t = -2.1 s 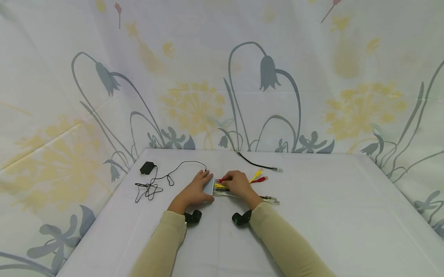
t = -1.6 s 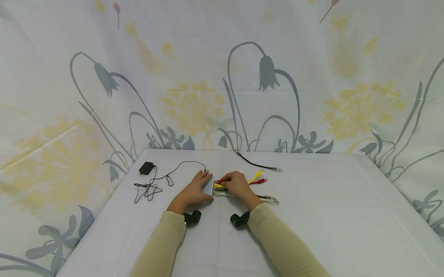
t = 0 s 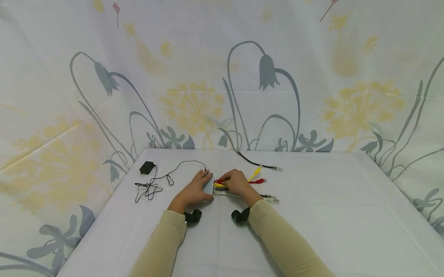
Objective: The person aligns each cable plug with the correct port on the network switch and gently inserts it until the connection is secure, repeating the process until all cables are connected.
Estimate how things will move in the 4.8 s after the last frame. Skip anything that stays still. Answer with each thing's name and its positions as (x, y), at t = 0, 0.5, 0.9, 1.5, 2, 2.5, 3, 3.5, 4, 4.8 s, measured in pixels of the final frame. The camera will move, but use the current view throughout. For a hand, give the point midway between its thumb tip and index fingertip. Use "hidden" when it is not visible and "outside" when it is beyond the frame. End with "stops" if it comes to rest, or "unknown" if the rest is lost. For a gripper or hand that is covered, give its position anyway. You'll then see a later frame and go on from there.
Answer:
red network cable: (253, 182) (252, 182) (252, 182) (252, 182) (252, 182) (252, 183) (253, 182) (236, 183) stops
right hand: (223, 181) (223, 181) (222, 181) (222, 181) (221, 181) (222, 181) (222, 182) (222, 180) (224, 172) (234, 164)

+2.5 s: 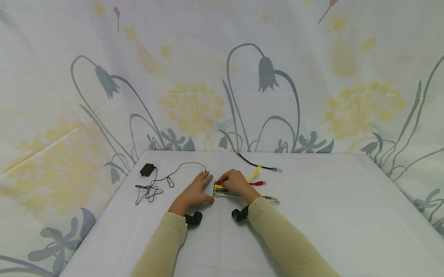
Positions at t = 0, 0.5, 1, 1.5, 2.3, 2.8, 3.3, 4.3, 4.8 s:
red network cable: (253, 184) (254, 183) (235, 183) stops
right hand: (222, 182) (222, 183) (222, 181) (224, 173) (235, 166) (235, 165) (238, 165) stops

